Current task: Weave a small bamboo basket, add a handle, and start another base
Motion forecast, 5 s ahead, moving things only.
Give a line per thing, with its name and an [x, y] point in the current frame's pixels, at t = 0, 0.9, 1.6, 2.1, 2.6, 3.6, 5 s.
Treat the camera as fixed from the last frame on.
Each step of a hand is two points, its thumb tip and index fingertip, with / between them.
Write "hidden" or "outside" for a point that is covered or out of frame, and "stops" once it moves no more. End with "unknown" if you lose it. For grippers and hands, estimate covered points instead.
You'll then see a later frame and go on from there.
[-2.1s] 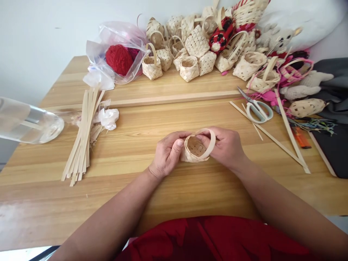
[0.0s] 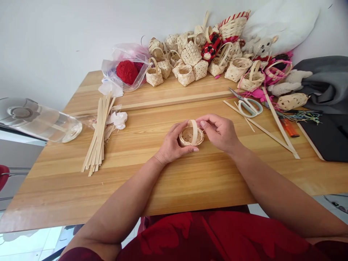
small woven bamboo basket with handle: [191, 135] [194, 137] [193, 134] [188, 134] [196, 131] [196, 134] [206, 131]
left hand: [200, 153]/[191, 122] [199, 160]/[190, 118] [198, 150]/[190, 123] [169, 122]/[177, 114] [168, 118]/[179, 118] [166, 118]/[178, 120] [169, 120]/[178, 121]
right hand: [201, 122]/[196, 122] [201, 120]/[197, 119] [203, 120]/[197, 121] [196, 118]/[196, 119] [198, 117]/[201, 119] [198, 119]/[197, 120] [212, 117]/[214, 119]

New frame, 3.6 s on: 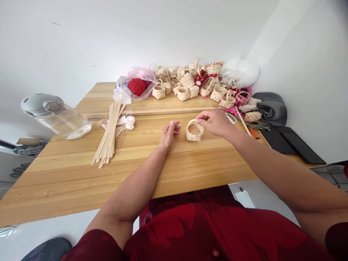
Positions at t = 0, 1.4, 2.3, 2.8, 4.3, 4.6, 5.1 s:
small woven bamboo basket with handle: [195, 131] [202, 129] [196, 134] [194, 139] [191, 142] [191, 142] [193, 138]
left hand: [173, 119]/[180, 123] [175, 121]/[179, 124] [186, 132]/[186, 124] [196, 149]/[194, 131] [195, 153]/[192, 133] [195, 153]/[191, 133] [196, 150]/[191, 130]
right hand: [196, 121]/[195, 122] [206, 120]/[206, 121] [194, 128]/[202, 130] [197, 127]/[198, 129] [194, 132]/[195, 133] [195, 133]/[195, 134] [197, 130]/[194, 129]

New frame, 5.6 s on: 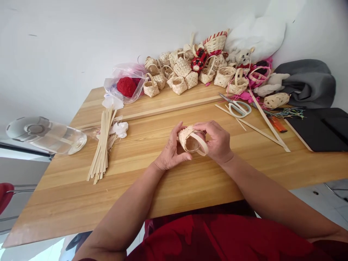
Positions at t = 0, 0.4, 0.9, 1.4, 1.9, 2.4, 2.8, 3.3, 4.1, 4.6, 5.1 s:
small woven bamboo basket with handle: [191, 141] [182, 142] [182, 145] [175, 138] [173, 137] [167, 135] stops
white-handled scissors: [237, 107] [237, 107] [237, 107] [236, 107] [207, 123] [196, 138] [199, 139] [198, 139] stops
left hand: [194, 161]/[184, 124] [185, 142]/[182, 127] [181, 140]/[180, 131] [177, 134]/[171, 126] [174, 132]/[169, 125] [169, 131]/[166, 124] [170, 131]/[167, 125] [173, 132]/[169, 126] [172, 132]/[166, 125] stops
right hand: [198, 133]/[193, 131] [194, 139]/[188, 131] [211, 123]/[208, 120] [240, 113]/[240, 108] [207, 135]/[204, 127] [198, 148]/[198, 138] [202, 146]/[198, 139] [201, 142]/[198, 139] [200, 141]/[200, 141] stops

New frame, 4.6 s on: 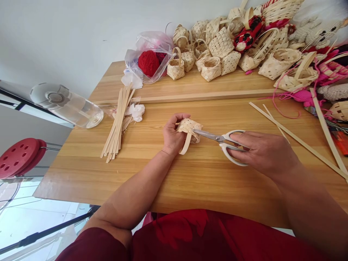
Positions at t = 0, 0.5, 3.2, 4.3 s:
small woven bamboo basket with handle: [189, 130] [189, 129] [192, 137] [194, 133]
white-handled scissors: [224, 141] [223, 142] [227, 142] [258, 118]
left hand: [194, 127]/[188, 117] [194, 127]/[188, 117] [199, 132]/[196, 124] [199, 133]/[192, 120]
right hand: [229, 144]/[228, 143] [229, 145]/[229, 145] [228, 146]/[232, 146] [257, 123]/[261, 127]

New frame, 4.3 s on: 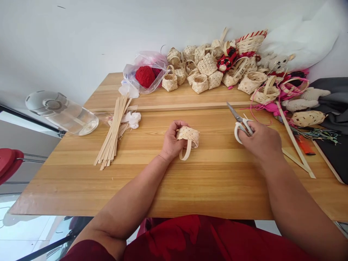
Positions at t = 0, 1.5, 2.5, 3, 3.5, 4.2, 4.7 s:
small woven bamboo basket with handle: [188, 138] [194, 130] [203, 138] [204, 138] [205, 140] stops
white-handled scissors: [240, 125] [252, 123] [260, 129] stops
left hand: [192, 138]/[186, 126] [198, 139]/[192, 124] [208, 155]/[201, 131] [208, 153]/[201, 131] [207, 154]/[202, 127] stops
right hand: [240, 129]/[244, 133] [246, 125]/[243, 122] [208, 146]/[210, 147] [208, 146]/[211, 149] [210, 146]/[210, 141] [209, 151]/[205, 131] [210, 151]/[205, 130]

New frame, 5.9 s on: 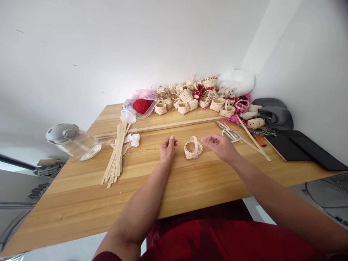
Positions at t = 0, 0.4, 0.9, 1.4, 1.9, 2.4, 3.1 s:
small woven bamboo basket with handle: [193, 149] [196, 144] [200, 140] stops
left hand: [174, 135]/[177, 142] [175, 136]/[177, 143] [175, 136]/[177, 143] [175, 136]/[177, 143] [175, 136]/[177, 142] [178, 137]/[178, 143] [202, 136]/[199, 135]
right hand: [200, 140]/[203, 142] [193, 135]/[198, 140] [202, 128]/[207, 137] [218, 139]/[215, 139] [204, 149]/[206, 156] [167, 206]/[174, 201] unknown

